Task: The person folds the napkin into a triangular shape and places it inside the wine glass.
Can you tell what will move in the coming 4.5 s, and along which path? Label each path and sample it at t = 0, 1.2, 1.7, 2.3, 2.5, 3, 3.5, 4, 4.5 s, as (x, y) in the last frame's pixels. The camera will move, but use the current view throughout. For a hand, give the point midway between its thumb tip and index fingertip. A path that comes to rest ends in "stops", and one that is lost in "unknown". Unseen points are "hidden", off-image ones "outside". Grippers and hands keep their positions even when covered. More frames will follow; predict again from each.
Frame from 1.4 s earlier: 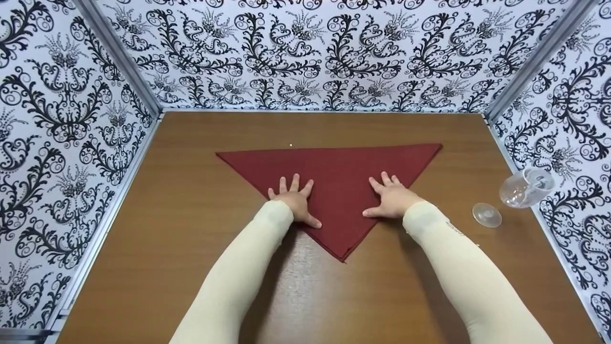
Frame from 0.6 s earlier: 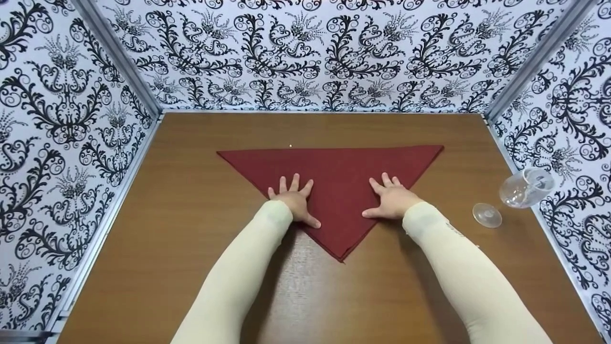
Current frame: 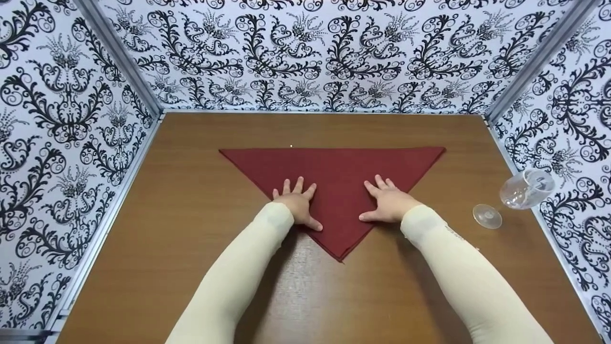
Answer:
left hand: (321, 207) (323, 207) (327, 214) (327, 242) (327, 242) (327, 242) (327, 240) (331, 238) (329, 231)
right hand: (365, 202) (358, 209) (354, 214) (353, 238) (352, 244) (353, 243) (357, 240) (350, 237) (352, 233)

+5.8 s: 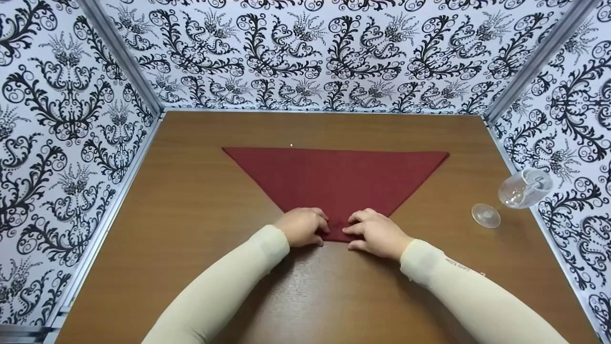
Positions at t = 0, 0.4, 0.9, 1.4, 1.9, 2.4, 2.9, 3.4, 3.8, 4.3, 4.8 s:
left hand: (328, 241) (326, 236) (323, 229) (322, 230) (323, 237) (324, 233) (321, 226) (317, 224) (320, 228) (319, 230) (317, 222)
right hand: (346, 242) (347, 238) (353, 233) (350, 232) (350, 238) (350, 236) (354, 228) (354, 226) (354, 229) (356, 231) (357, 225)

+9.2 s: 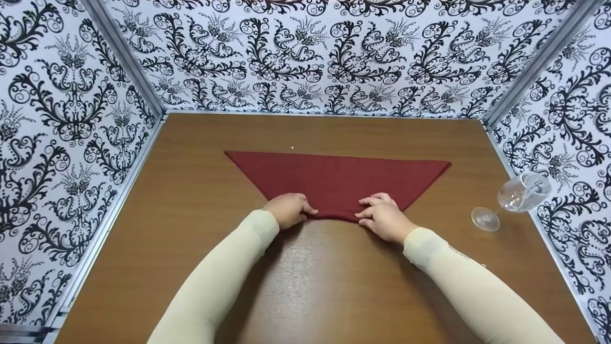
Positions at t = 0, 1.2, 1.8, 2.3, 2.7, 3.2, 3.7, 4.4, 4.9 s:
left hand: (314, 219) (308, 218) (305, 221) (304, 213) (301, 210) (302, 219) (302, 214) (296, 209) (303, 213)
right hand: (360, 222) (361, 222) (362, 224) (365, 219) (365, 217) (366, 223) (367, 219) stops

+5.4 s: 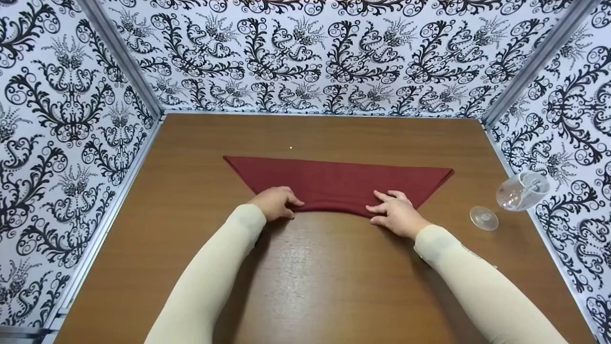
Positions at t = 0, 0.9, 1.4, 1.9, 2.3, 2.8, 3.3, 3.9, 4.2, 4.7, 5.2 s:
left hand: (301, 213) (298, 206) (295, 206) (299, 212) (297, 212) (297, 208) (294, 203) (292, 205) (293, 210) (291, 209) (290, 204)

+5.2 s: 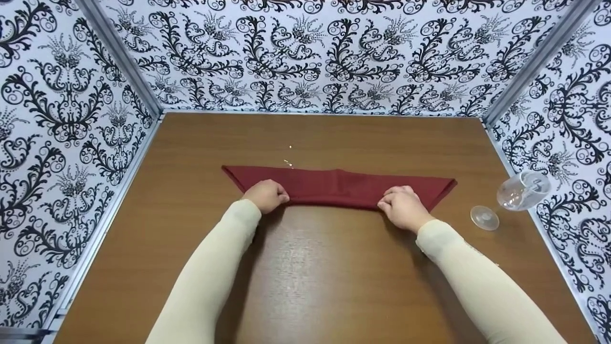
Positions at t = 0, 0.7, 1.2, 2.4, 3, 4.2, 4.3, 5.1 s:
left hand: (289, 204) (309, 204) (325, 209) (324, 198) (333, 204) (329, 197) (329, 196) (327, 203)
right hand: (381, 211) (372, 206) (356, 211) (355, 198) (350, 205) (354, 200) (355, 198) (352, 203)

